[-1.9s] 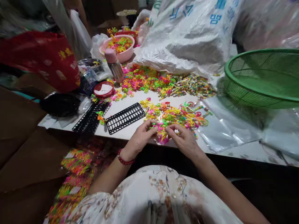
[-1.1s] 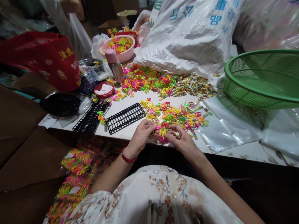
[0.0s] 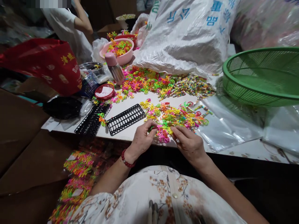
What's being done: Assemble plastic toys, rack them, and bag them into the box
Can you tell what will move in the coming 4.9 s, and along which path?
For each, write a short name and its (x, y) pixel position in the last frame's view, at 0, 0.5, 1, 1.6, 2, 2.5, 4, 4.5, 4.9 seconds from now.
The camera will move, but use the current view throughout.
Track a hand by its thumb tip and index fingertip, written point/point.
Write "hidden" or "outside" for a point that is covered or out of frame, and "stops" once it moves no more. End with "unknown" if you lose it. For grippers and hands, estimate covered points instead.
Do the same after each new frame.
pink toy bicycle with green wheels: hidden hidden (149, 129) (143, 125) (134, 125) (131, 125) (145, 130) hidden hidden
left hand: (157, 129)/(160, 128) (155, 126)/(153, 124) (153, 126)/(151, 125) (141, 129)/(143, 127) (134, 124)/(131, 125) (129, 123)/(127, 122) (145, 122)/(145, 125) (150, 116)/(151, 118) (129, 109)/(130, 110)
right hand: (175, 136)/(169, 129) (172, 133)/(174, 142) (182, 109)/(181, 109) (166, 95)/(166, 96) (142, 108)/(143, 109) (136, 116)/(136, 115) (150, 133)/(149, 134) (169, 121)/(167, 117) (208, 106)/(209, 110)

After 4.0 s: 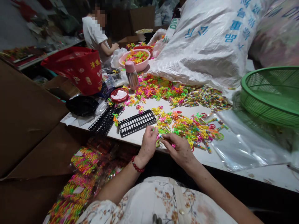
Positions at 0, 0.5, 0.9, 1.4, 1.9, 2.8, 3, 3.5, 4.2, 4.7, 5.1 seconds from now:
left hand: (159, 128)/(157, 131) (164, 123)/(164, 125) (142, 113)/(143, 114) (144, 107)/(141, 107) (151, 119)/(148, 118) (169, 127)/(168, 130) (169, 127)/(168, 132) (170, 129)/(166, 134) (170, 126)/(168, 133) (172, 125)/(168, 133) unknown
right hand: (164, 140)/(162, 140) (184, 130)/(181, 126) (225, 119)/(225, 124) (190, 131)/(189, 128) (179, 137)/(176, 135) (174, 138)/(172, 136) (174, 140)/(172, 137) (171, 141)/(168, 141) (175, 139)/(172, 138) (174, 140)/(170, 140) (212, 118)/(210, 121)

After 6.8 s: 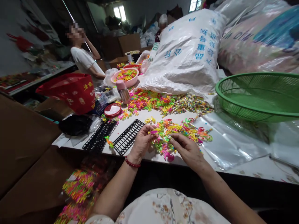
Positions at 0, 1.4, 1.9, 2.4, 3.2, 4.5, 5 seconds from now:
green and orange plastic toy: (109, 142) (109, 142) (109, 142) (112, 141) (101, 143) (94, 138) hidden
left hand: (157, 134)/(153, 130) (163, 138)/(162, 138) (162, 138)/(161, 141) (139, 144)/(139, 138) (130, 149)/(134, 142) (116, 142)/(114, 132) (119, 144)/(119, 132)
right hand: (170, 140)/(167, 137) (169, 145)/(167, 143) (165, 151)/(162, 150) (164, 158)/(162, 160) unknown

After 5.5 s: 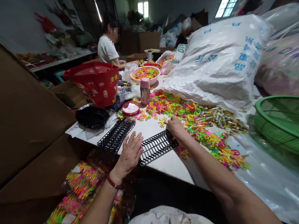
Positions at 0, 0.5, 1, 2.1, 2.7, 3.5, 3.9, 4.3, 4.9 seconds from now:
yellow toy bicycle: (163, 122) (150, 132) (143, 141) hidden hidden hidden hidden hidden hidden
yellow toy bicycle with pink wheels: (184, 152) (184, 152) (184, 152) (184, 152) (155, 140) hidden hidden hidden hidden
pink and green toy bicycle: hidden hidden hidden hidden hidden hidden (175, 125) (152, 136) (151, 143)
left hand: (142, 149)/(145, 137) (141, 149)/(142, 135) (141, 148)/(141, 134) (146, 149)/(150, 139) (146, 148)/(147, 134) (147, 148)/(151, 137) (148, 147)/(153, 138) (148, 147)/(151, 134) (148, 147)/(151, 134)
right hand: (168, 124)/(168, 125) (147, 137)/(147, 138) (144, 145)/(142, 147) (190, 149)/(186, 150) (151, 143)/(150, 144) (168, 135)/(165, 131) (176, 130)/(173, 130) (150, 139)/(149, 140) (151, 146)/(147, 142)

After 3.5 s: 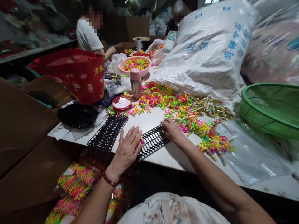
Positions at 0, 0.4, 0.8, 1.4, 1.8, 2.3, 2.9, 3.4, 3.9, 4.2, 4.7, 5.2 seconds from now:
pink and green toy bicycle: hidden (167, 118) (146, 131) (145, 138) hidden hidden hidden hidden hidden hidden hidden hidden
yellow and orange toy bicycle: hidden hidden (171, 131) (171, 131) (170, 131) (169, 131) (155, 131) (148, 131) (149, 133) (149, 132) (148, 138) hidden
left hand: (141, 144)/(144, 132) (142, 143)/(146, 133) (142, 143)/(144, 129) (142, 143)/(144, 130) (144, 143)/(147, 132) (144, 141)/(146, 133) (144, 140)/(147, 133) (143, 140)/(147, 131) (143, 140)/(147, 132) (144, 140)/(147, 129) (145, 141)/(149, 130) (149, 138)/(151, 128)
right hand: (162, 128)/(158, 125) (169, 123)/(166, 123) (143, 135)/(143, 135) (145, 141)/(141, 137) (159, 133)/(153, 129) (172, 129)/(171, 130) (153, 135)/(152, 136) (147, 134)/(146, 136) (148, 137)/(147, 139) (148, 136)/(145, 137) (148, 138)/(144, 136) (172, 117)/(172, 119)

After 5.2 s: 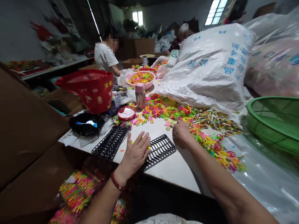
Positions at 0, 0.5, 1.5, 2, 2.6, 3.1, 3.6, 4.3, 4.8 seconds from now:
green and pink toy bicycle: (171, 124) (152, 140) (150, 146) hidden hidden hidden hidden hidden hidden
pink toy bicycle: hidden hidden hidden hidden (166, 131) (164, 138) (157, 140) stops
left hand: (150, 149)/(152, 139) (150, 150)/(151, 137) (153, 150)/(153, 138) (152, 150)/(151, 140) (151, 147)/(152, 137) (150, 146)/(153, 134) (151, 148)/(153, 134) (105, 116)/(99, 113) (109, 122)/(107, 118)
right hand: (175, 128)/(175, 130) (151, 143)/(149, 144) unknown

